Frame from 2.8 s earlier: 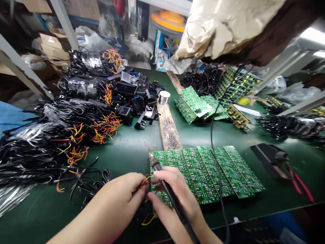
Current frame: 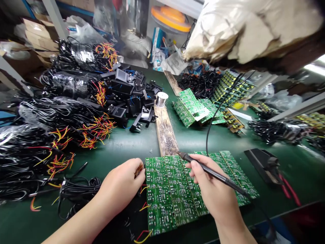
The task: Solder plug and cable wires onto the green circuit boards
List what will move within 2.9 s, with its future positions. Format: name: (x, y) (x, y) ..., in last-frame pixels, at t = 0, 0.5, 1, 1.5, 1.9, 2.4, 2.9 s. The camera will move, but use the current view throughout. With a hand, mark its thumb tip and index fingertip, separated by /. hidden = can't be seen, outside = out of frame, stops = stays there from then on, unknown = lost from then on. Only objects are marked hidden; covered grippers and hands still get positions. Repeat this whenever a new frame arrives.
black soldering iron: (208, 170) (210, 165) (207, 163) (212, 175) (206, 196) (198, 194) (195, 198)
right hand: (194, 163)/(189, 159) (196, 156)/(191, 154) (193, 154)/(189, 153) (196, 167)/(192, 160) (190, 185)/(183, 179) (184, 185)/(177, 182) (181, 190)/(174, 184)

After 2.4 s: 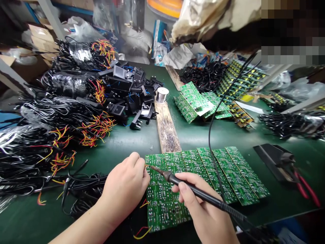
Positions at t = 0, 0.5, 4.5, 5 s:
bunch of black cables with red and yellow leads: (85, 190) (86, 191) (95, 211) (95, 211)
left hand: (142, 167)/(142, 173) (142, 167)/(142, 173) (7, 197)/(40, 180) outside

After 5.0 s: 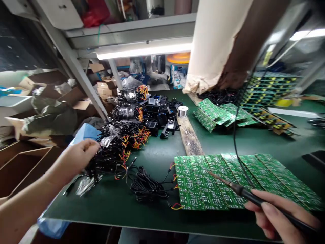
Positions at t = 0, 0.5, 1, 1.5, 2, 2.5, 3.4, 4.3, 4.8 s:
black soldering iron: hidden (254, 203) (231, 204) (226, 211) (278, 229) (283, 238) outside outside outside
bunch of black cables with red and yellow leads: (99, 155) (160, 185) (159, 188) (157, 188) (149, 185) (151, 186) (150, 186) (153, 184) (155, 187)
left hand: (100, 147)/(100, 154) (163, 163)/(159, 171) (199, 190)/(195, 203) (199, 196)/(196, 207) (195, 204)/(196, 210) (197, 206)/(199, 212) (195, 207)/(199, 213) (193, 202)/(203, 212) (200, 201)/(201, 208)

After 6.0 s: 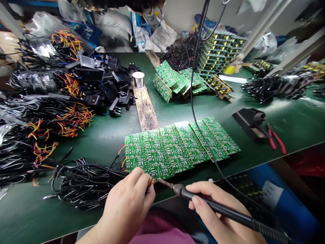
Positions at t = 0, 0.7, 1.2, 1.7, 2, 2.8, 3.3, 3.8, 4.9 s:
black soldering iron: (209, 203) (216, 194) (210, 180) (166, 170) (169, 167) (200, 174) (196, 173) (194, 176) (200, 176)
bunch of black cables with red and yellow leads: (85, 183) (82, 184) (72, 177) (71, 178) (70, 178) (79, 179) (80, 177) stops
left hand: (148, 181)/(149, 187) (147, 182)/(149, 187) (141, 164)/(136, 174) (150, 175)/(145, 172) (144, 166)/(146, 172) (144, 161)/(143, 166) (144, 164)/(143, 169) stops
right hand: (196, 196)/(188, 193) (205, 188)/(197, 180) (197, 176)/(190, 167) (155, 164)/(148, 155) (157, 165)/(153, 153) (188, 169)/(182, 162) (186, 167)/(181, 168) (186, 172)/(180, 171) (191, 171)/(185, 166)

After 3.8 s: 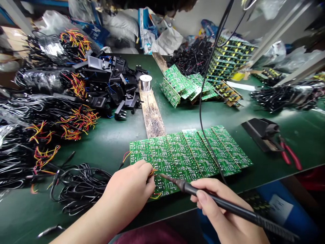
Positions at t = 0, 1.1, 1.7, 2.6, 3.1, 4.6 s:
black soldering iron: (211, 198) (217, 198) (206, 156) (188, 136) (220, 187) (223, 196)
right hand: (201, 192)/(193, 190) (205, 190)/(197, 182) (189, 149)/(183, 147) (174, 130)/(172, 130) (212, 181)/(204, 176) (214, 189)/(205, 181)

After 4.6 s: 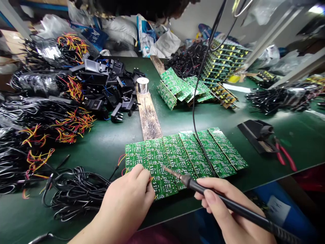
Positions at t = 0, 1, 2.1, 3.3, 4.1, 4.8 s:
black soldering iron: (216, 199) (183, 176) (168, 174) (194, 181) (186, 139) (177, 136)
bunch of black cables with red and yellow leads: (77, 195) (70, 193) (70, 192) (75, 192) (80, 182) (76, 188)
left hand: (145, 180)/(146, 186) (146, 167)/(152, 172) (145, 166)/(149, 169) (144, 162)/(144, 166) (141, 163)/(146, 170) (141, 161)/(143, 167)
right hand: (207, 192)/(199, 183) (170, 170)/(168, 159) (162, 169)/(155, 156) (184, 176)/(177, 172) (170, 131)/(167, 130) (162, 131)/(160, 130)

